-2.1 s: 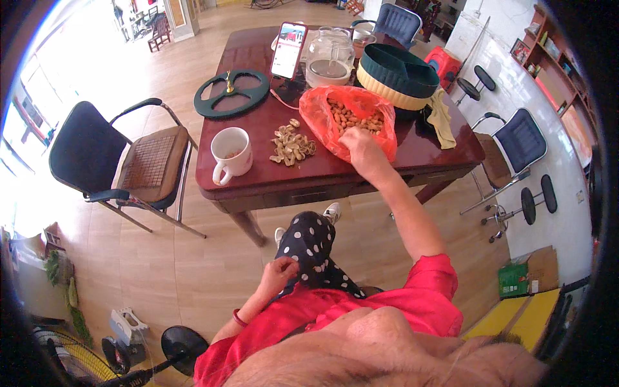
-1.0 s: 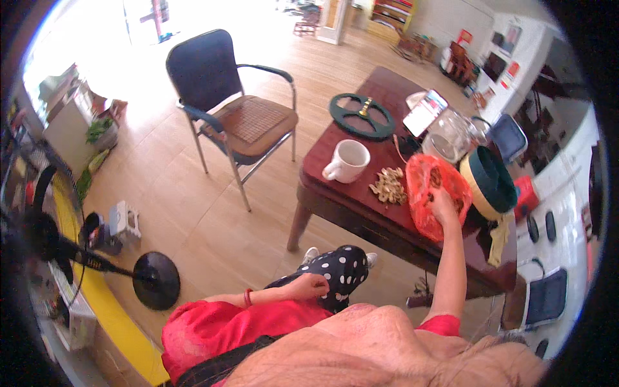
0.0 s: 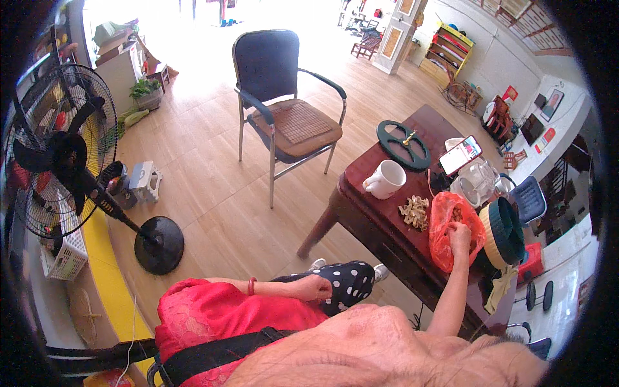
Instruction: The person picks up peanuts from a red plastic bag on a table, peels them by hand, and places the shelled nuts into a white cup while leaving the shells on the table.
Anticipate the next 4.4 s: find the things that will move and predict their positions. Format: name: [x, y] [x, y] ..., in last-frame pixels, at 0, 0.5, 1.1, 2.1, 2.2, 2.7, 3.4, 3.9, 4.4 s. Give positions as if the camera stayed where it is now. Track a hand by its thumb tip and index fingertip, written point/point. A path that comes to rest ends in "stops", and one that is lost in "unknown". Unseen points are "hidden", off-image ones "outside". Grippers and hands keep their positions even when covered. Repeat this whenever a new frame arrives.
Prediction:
peanut in shell: hidden [390, 250] [327, 270] [324, 281] [324, 281] [325, 286] [324, 292] stops
left hand: [329, 295]/[327, 297] [328, 284]/[325, 286] [320, 275]/[323, 274] [320, 274]/[324, 274] [320, 277]/[325, 276] [323, 282]/[327, 283] [320, 289]/[324, 289] [321, 292]/[325, 291] [316, 289]/[325, 292]
right hand: [451, 227]/[451, 223] [397, 256]/[395, 248] [330, 269]/[328, 269] [330, 285]/[327, 282] [325, 286]/[324, 283] [321, 289]/[324, 288] [321, 294]/[325, 295] stops

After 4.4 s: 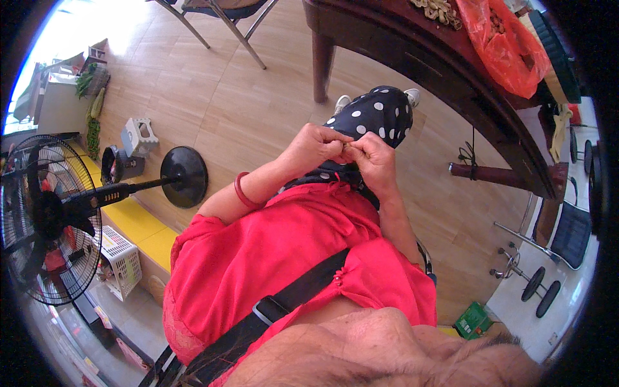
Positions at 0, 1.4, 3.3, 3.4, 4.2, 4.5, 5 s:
peanut in shell: hidden hidden [373, 114] [372, 113] [380, 122] stops
left hand: [339, 142]/[352, 142] [336, 128]/[346, 126] [366, 113]/[369, 105] [366, 112]/[368, 105] [371, 114]/[378, 125] [373, 118]/[379, 120] [373, 125]/[374, 123]
right hand: [348, 149]/[351, 147] [382, 101]/[388, 98] [396, 113]/[379, 101] [395, 114]/[379, 102] [381, 127]/[384, 122] stops

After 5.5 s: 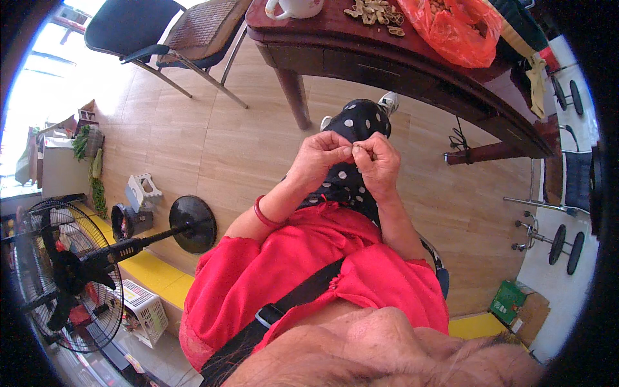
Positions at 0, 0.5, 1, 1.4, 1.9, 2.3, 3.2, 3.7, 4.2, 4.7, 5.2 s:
peanut in shell: [354, 146] [353, 142] [348, 142] [348, 138] [350, 140] [344, 126] hidden hidden hidden hidden hidden
left hand: [349, 148]/[348, 146] [345, 144]/[348, 135] [342, 137]/[346, 137] [339, 134]/[351, 132] [345, 140]/[354, 134] [332, 132]/[341, 121] outside [289, 5]/[296, 2] [342, 143]/[335, 136] [334, 130]/[338, 141] [331, 132]/[338, 143]
right hand: [355, 146]/[357, 147] [354, 147]/[354, 141] [349, 144]/[350, 141] [356, 145]/[354, 137] [352, 144]/[356, 139] [347, 127]/[352, 122] [350, 111]/[348, 113] [370, 113]/[356, 109] [376, 114]/[346, 103] [357, 123]/[339, 119] [338, 137]/[339, 133]

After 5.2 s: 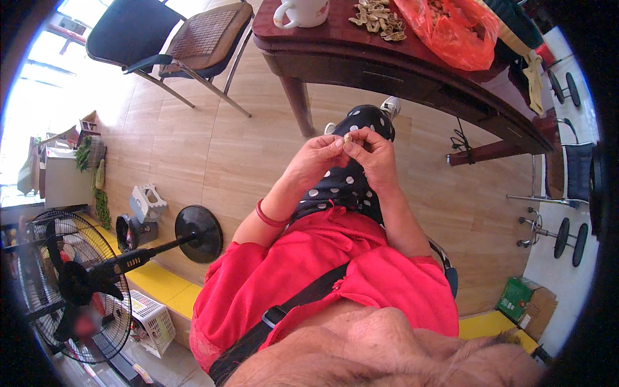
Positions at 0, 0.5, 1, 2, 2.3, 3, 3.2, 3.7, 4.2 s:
peanut in shell: [347, 139] [349, 145] [346, 151] [342, 149] [343, 151] [341, 142] [345, 144] [345, 143] hidden
left hand: [340, 139]/[346, 149] [341, 143]/[347, 148] [340, 147]/[344, 147] [337, 146]/[343, 144] [338, 145]/[348, 145] [331, 138]/[345, 132] [335, 140]/[348, 133] [338, 142]/[347, 132] [286, 82]/[305, 76]
right hand: [346, 144]/[347, 139] [348, 150]/[352, 151] [344, 156]/[350, 157] [345, 152]/[346, 147] [350, 152]/[346, 148] [349, 150]/[345, 142] [351, 146]/[349, 141] [345, 141]/[349, 138] [385, 23]/[388, 20]

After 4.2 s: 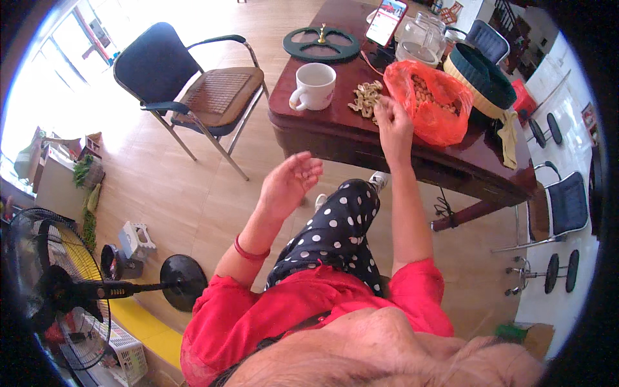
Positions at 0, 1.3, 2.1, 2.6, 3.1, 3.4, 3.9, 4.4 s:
left hand: [292, 157]/[308, 154] [345, 211]/[341, 206] [334, 207]/[341, 213] [337, 212]/[342, 212] [338, 213]/[340, 203] [338, 214]/[340, 209] [333, 206]/[343, 206] [327, 201]/[343, 205]
right hand: [377, 110]/[380, 106] [383, 190]/[356, 178] [341, 213]/[341, 206] [344, 215]/[346, 214] [345, 215]/[343, 207] [344, 215]/[342, 209] [347, 213]/[342, 210] [338, 215]/[339, 206]

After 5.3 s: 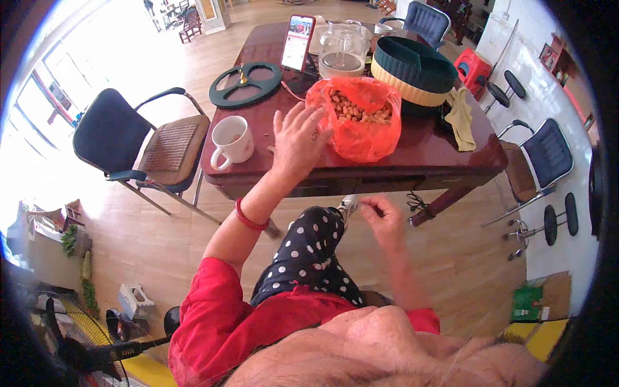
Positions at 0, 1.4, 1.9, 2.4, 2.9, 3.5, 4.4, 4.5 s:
handful of peanuts: hidden hidden hidden [375, 96] [314, 218] [301, 250] [306, 253] [306, 253]
left hand: [329, 133]/[320, 110] [346, 241]/[351, 232] [338, 252]/[339, 247] [328, 261]/[329, 256] [291, 254]/[290, 251] [287, 258]/[282, 250] [279, 252]/[281, 249] [280, 252]/[281, 250]
right hand: [363, 208]/[362, 202] [345, 127]/[342, 116] [359, 109]/[356, 107] [368, 97]/[365, 91] [320, 207]/[311, 206] [303, 233]/[289, 235] [290, 254]/[288, 249] [290, 254]/[289, 249]

